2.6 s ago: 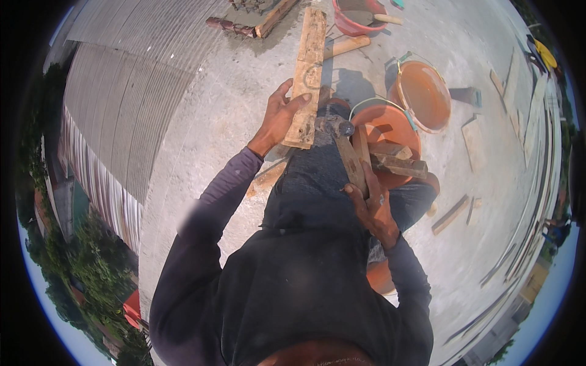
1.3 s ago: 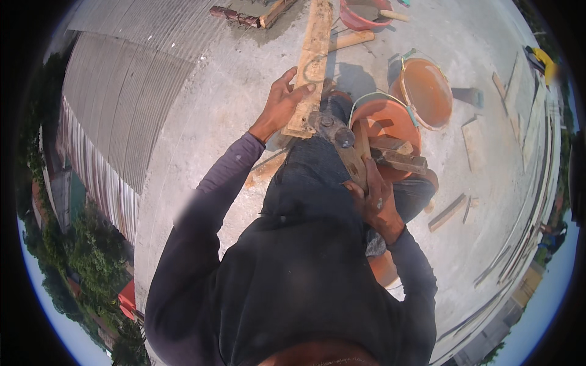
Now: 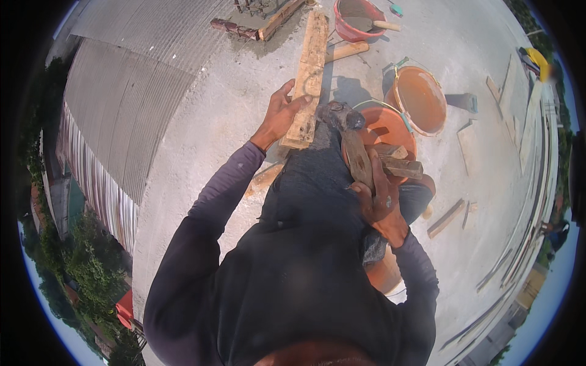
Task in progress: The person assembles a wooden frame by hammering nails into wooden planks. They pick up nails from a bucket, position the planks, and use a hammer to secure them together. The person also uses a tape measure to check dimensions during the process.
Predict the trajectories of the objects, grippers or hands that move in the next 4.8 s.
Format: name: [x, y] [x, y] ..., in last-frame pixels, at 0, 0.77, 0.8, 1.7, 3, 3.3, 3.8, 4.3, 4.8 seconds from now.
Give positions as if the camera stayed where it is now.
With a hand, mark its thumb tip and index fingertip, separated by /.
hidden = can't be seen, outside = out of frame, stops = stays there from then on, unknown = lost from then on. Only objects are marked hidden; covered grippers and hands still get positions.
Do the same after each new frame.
partly built wooden frame: [309, 81] [313, 86] [313, 87] [361, 151] [293, 181] [299, 180] [297, 180] [292, 176] [298, 169]
wooden-handled hammer: [356, 157] [395, 161] [407, 160] [436, 149] [367, 111] [365, 117] [354, 118] [335, 116] [423, 239]
left hand: [311, 96]/[295, 78] [312, 106]/[307, 87] [313, 107]/[310, 87] [336, 175]/[345, 140] [247, 172]/[251, 178] [254, 179]/[258, 182] [247, 191]/[254, 190] [308, 157]/[307, 142] [314, 160]/[313, 141]
right hand: [356, 189]/[368, 162] [381, 186]/[394, 157] [393, 183]/[403, 157] [416, 151]/[421, 149] [352, 123]/[360, 113] [353, 125]/[357, 120] [342, 126]/[349, 122] [328, 137]/[345, 120] [413, 233]/[418, 241]

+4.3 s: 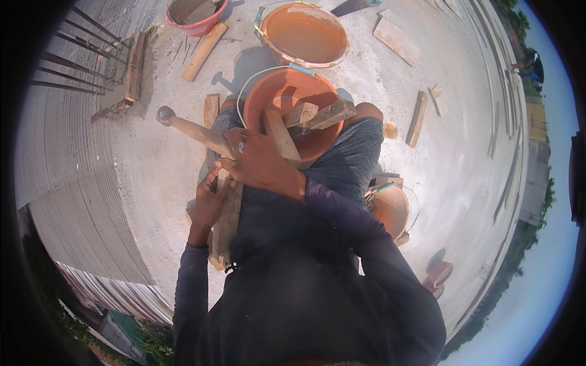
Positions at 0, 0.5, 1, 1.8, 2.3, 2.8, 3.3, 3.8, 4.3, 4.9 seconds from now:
partly built wooden frame: [226, 215] [232, 197] [229, 191] [176, 203] [228, 204] [241, 191] stops
wooden-handled hammer: [212, 140] [400, 171] [369, 246] hidden hidden hidden hidden hidden hidden hidden
dark cement-stained plank: [325, 117] [325, 117] [325, 117] [338, 111] [378, 75] [331, 103] [247, 121] [180, 91] [194, 129] [217, 153]
light brown wooden batten: [300, 115] [300, 115] [300, 115] [300, 115] [300, 89] [298, 75] [298, 83] [293, 83] stops
left hand: [231, 183]/[222, 168] [238, 180]/[227, 161] [239, 161]/[230, 148] [168, 171]/[168, 160] [230, 176]/[219, 158] [228, 167]/[217, 153] [226, 128]/[235, 116] [175, 100]/[185, 95] [204, 135]/[209, 128] [222, 160]/[231, 152]
right hand: [222, 163]/[224, 134] [385, 173]/[396, 175] [361, 241]/[369, 237] [352, 99]/[357, 79] [432, 98]/[419, 91] [379, 124]/[371, 114] [312, 123]/[300, 117] [328, 11]/[324, 17] outside outside

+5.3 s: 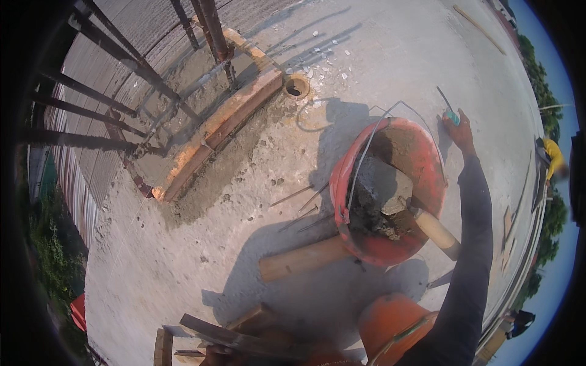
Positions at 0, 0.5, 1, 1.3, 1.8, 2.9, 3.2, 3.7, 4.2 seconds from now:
dark cement-stained plank: [233, 337] [235, 339] [242, 337] [244, 330] [247, 315] outside outside outside outside
teal and pink tape measure: [451, 117] [451, 118] [449, 131] [458, 179] [472, 326] outside outside outside outside
left hand: [226, 345]/[239, 336] [230, 345]/[239, 332] [239, 352]/[248, 335] [237, 349]/[245, 337] [233, 335]/[236, 325] outside outside outside unknown
right hand: [445, 117]/[461, 110] [442, 118]/[458, 110] [440, 134]/[441, 128] [463, 158]/[458, 156] [496, 306]/[473, 296] outside outside outside outside

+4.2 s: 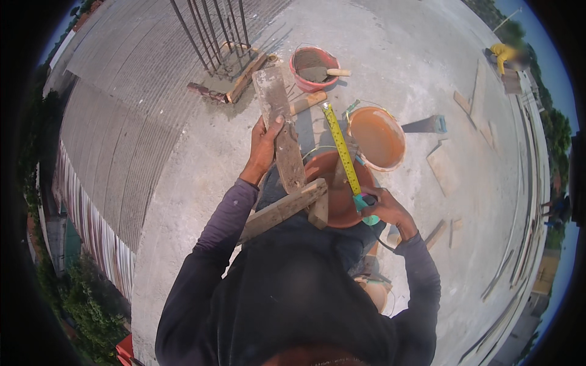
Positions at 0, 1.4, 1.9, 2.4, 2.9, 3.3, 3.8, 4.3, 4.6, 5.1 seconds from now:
dark cement-stained plank: [280, 131] [259, 132] [234, 156] [236, 178] [239, 184] [238, 184] [233, 182] [233, 182] [238, 187] [233, 182]
teal and pink tape measure: [366, 208] [347, 206] [374, 213] [370, 242] [370, 240] [374, 244] [370, 268] [369, 264] [368, 263] [382, 269]
left hand: [281, 118]/[287, 115] [239, 107]/[257, 107] [227, 139]/[232, 141] [231, 169]/[233, 169] [233, 181]/[230, 184] [245, 172]/[239, 168] [268, 177]/[264, 173] [268, 176]/[265, 175] [236, 171]/[222, 170] [238, 179]/[234, 182]
right hand: [363, 214]/[354, 193] [341, 215]/[347, 183] [367, 226]/[367, 199] [366, 245]/[364, 226] [365, 244]/[364, 224] [368, 245]/[370, 224] [366, 262]/[380, 243] [364, 259]/[373, 240] [362, 255]/[369, 240] [381, 254]/[394, 247]

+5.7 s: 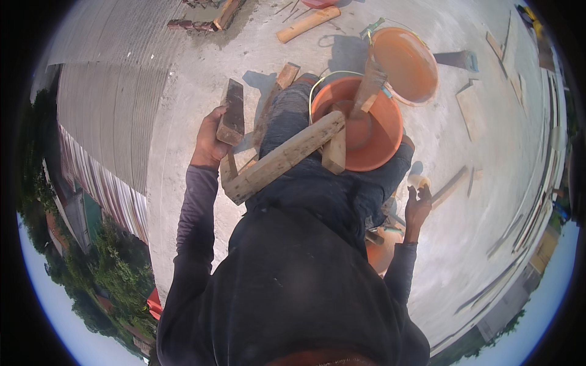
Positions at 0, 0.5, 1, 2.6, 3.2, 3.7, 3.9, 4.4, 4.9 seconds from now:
partly built wooden frame: [286, 156] [288, 157] [246, 160] [209, 144] [222, 127] [219, 114] [228, 116] [238, 120] [236, 129]
dark cement-stained plank: [232, 113] [247, 111] [255, 96] [252, 77] [269, 67] [247, 78] [253, 90] [244, 97] [245, 100]
left hand: [224, 105]/[235, 105] [240, 101]/[249, 101] [252, 90]/[239, 96] [258, 90]/[240, 73] [247, 91]/[236, 67] [218, 105]/[216, 72] [224, 126]/[220, 87] [232, 131]/[229, 93] [232, 134]/[227, 98]
right hand: [410, 187]/[423, 183] [341, 106]/[343, 101] [298, 89]/[299, 84] [255, 56]/[266, 40] [268, 80]/[272, 53] [245, 90]/[246, 66] [241, 107]/[246, 78] [247, 120]/[244, 86] [246, 121]/[246, 88]

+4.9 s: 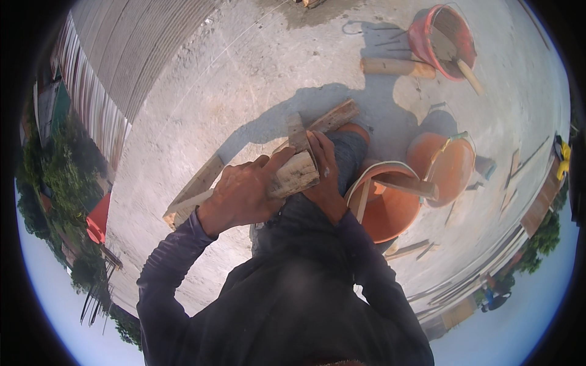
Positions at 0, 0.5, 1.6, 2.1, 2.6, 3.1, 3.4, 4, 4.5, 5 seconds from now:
partly built wooden frame: [279, 180] [277, 174] [214, 157] [212, 148] [218, 162] [220, 166] [218, 163] [217, 165] [215, 160] [215, 158]
dark cement-stained plank: [297, 135] [308, 150] [295, 125] [292, 119] [297, 131] [299, 135] [298, 131] [297, 131] [295, 128] [295, 126]
left hand: [279, 199]/[290, 148] [292, 176]/[284, 149] [264, 116]/[271, 89] [261, 107]/[264, 83] [264, 128]/[269, 97] [267, 136]/[270, 102] [265, 129]/[268, 99] [257, 138]/[263, 101] [256, 123]/[265, 97] [264, 124]/[263, 95]
right hand: [290, 167]/[310, 134] [292, 166]/[312, 133] [335, 277]/[341, 276] [324, 263]/[329, 262] [324, 260]/[328, 259] [321, 258]/[326, 257] [322, 259]/[327, 258] [326, 258]/[333, 258] [323, 254]/[331, 255] [317, 258]/[323, 259]

